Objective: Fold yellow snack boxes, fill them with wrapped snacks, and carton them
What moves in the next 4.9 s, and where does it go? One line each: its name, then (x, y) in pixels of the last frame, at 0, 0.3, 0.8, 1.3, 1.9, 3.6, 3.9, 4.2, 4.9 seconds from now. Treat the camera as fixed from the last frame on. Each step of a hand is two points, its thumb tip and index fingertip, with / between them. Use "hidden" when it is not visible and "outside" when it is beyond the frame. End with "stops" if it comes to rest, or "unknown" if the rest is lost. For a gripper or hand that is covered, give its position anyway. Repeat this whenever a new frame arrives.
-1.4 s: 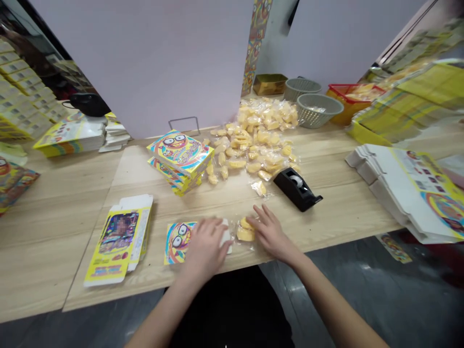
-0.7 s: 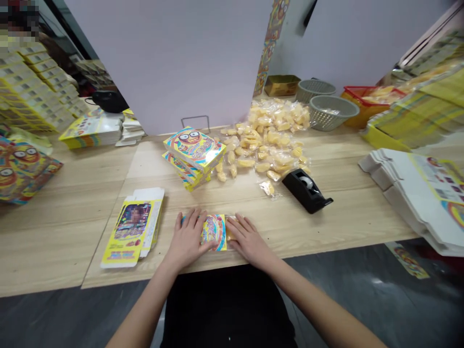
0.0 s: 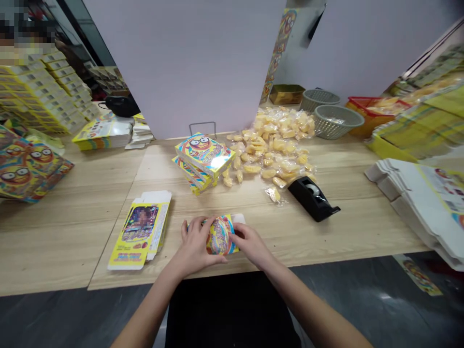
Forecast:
yellow cartoon snack box: (216, 235) (234, 224) (229, 232) (224, 236) (223, 239) (244, 221) stops
left hand: (223, 255)/(216, 217) (223, 230)/(220, 211) (213, 232)/(212, 218) (212, 237)/(201, 224) (215, 242)/(215, 225) (233, 225)/(238, 222) (231, 227)/(242, 223) unknown
right hand: (228, 233)/(222, 229) (259, 226)/(245, 215) (247, 218)/(232, 213) (238, 248)/(223, 234) (234, 234)/(216, 224) (342, 210)/(338, 215) (280, 231)/(279, 212) (252, 223)/(262, 204) (254, 226)/(268, 202)

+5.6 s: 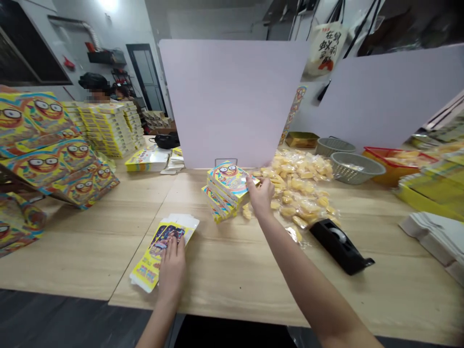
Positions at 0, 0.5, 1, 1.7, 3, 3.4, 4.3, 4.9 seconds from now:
yellow cartoon snack box: (161, 251) (229, 266) (258, 286) (265, 296) (256, 303) (255, 300) (259, 252) (270, 252)
left hand: (175, 253)/(181, 236) (235, 291)/(224, 264) (266, 313)/(259, 288) (250, 273)/(237, 241) (250, 272)/(237, 243) (244, 263)/(247, 260) (244, 254)/(247, 242) (254, 259)/(261, 251)
right hand: (249, 174)/(255, 175) (263, 260)/(251, 256) (260, 283)/(273, 279) (273, 267)/(279, 255) (266, 265)/(252, 256) (273, 282)/(265, 264) (385, 253)/(379, 255) (344, 272)/(340, 263)

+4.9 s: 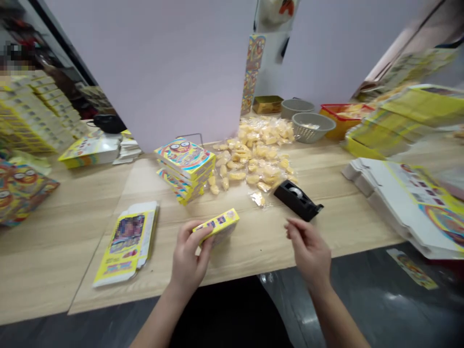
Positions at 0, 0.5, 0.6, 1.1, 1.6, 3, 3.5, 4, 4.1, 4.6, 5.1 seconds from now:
yellow cartoon snack box: (218, 228) (215, 229) (214, 230) (214, 231) (197, 246) (200, 247) (196, 249) (196, 249) (198, 249) (192, 251) (191, 251)
handful of wrapped yellow snacks: hidden hidden hidden hidden hidden (260, 201) (273, 206) (248, 236) (230, 244) (224, 246) hidden
left hand: (206, 238)/(210, 230) (207, 241)/(211, 234) (206, 242)/(216, 233) (202, 237)/(209, 221) (187, 248)/(189, 231) (208, 271)/(203, 228) (254, 239)/(251, 214) (226, 222)/(222, 205) (213, 244)/(209, 222) (205, 254)/(201, 230) (204, 256)/(201, 231)
right hand: (289, 227)/(287, 219) (224, 230)/(238, 204) (224, 229)/(240, 205) (221, 231)/(234, 213) (217, 242)/(215, 236) (270, 199)/(255, 196) (286, 198)/(267, 197) (242, 247)/(243, 226) (230, 256)/(225, 238) (234, 244)/(233, 234) (208, 241)/(204, 252)

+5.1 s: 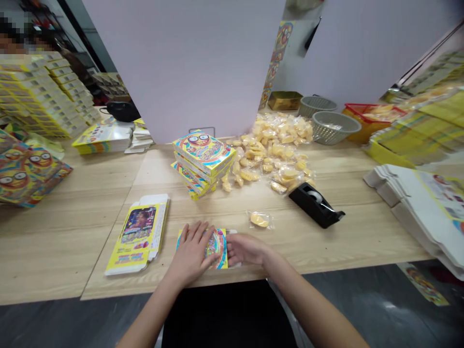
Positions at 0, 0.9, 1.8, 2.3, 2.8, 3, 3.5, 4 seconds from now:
yellow cartoon snack box: (205, 248) (205, 249) (204, 252) (207, 247) (208, 247) (206, 246) (232, 232) (231, 238)
wrapped yellow snack: (259, 220) (238, 213) (256, 252) (235, 254) hidden hidden hidden hidden
wrapped yellow snack: hidden (274, 204) (256, 224) (235, 236) hidden hidden hidden hidden
left hand: (217, 255)/(215, 228) (242, 205)/(245, 204) (248, 272)/(246, 230) (220, 268)/(221, 228) (220, 269)/(221, 228) (222, 269)/(219, 226) (224, 238)/(210, 218) (216, 234)/(207, 218)
right hand: (223, 240)/(218, 251) (289, 197)/(271, 196) (252, 233)/(253, 213) (235, 263)/(226, 240) (234, 245)/(229, 242) (220, 244)/(217, 242) (269, 216)/(262, 205) (252, 240)/(233, 229)

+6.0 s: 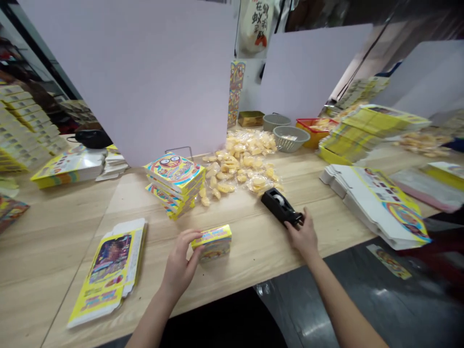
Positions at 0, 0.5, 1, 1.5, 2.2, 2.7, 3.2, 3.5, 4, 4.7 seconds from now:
yellow cartoon snack box: (213, 244) (213, 244) (213, 243) (214, 241) (212, 244) (203, 184) (171, 169) stops
yellow cartoon snack box: (106, 272) (106, 272) (106, 272) (106, 272) (106, 272) (104, 272) (81, 280) (175, 277) (193, 296) (209, 285)
black tape dispenser: (281, 208) (268, 214) stops
left hand: (199, 244)/(201, 236) (200, 244)/(202, 237) (202, 247)/(209, 239) (202, 249)/(206, 243) (202, 249)/(200, 232) (141, 264)/(129, 251) (103, 312)/(94, 291) (185, 298)/(174, 274) (206, 330)/(208, 281) (204, 274)/(187, 244)
right hand: (287, 222)/(304, 209) (282, 215)/(281, 219) (285, 232)/(276, 232) (218, 240)/(229, 219) (224, 246)/(232, 224) (221, 180)/(224, 169) unknown

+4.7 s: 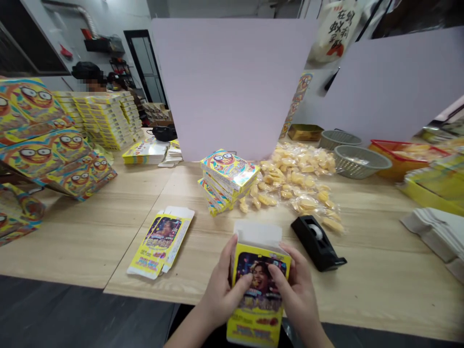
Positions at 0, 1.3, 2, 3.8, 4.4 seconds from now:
yellow cartoon snack box: (257, 290) (253, 311) (262, 309) (266, 272) (260, 254)
left hand: (246, 277)/(232, 241) (248, 274)/(237, 241) (253, 269)/(256, 262) (246, 253)/(249, 248) (249, 262)/(256, 255)
right hand: (272, 265)/(278, 250) (261, 266)/(246, 254) (290, 276)/(283, 274) (342, 266)/(329, 266) (264, 255)/(275, 231)

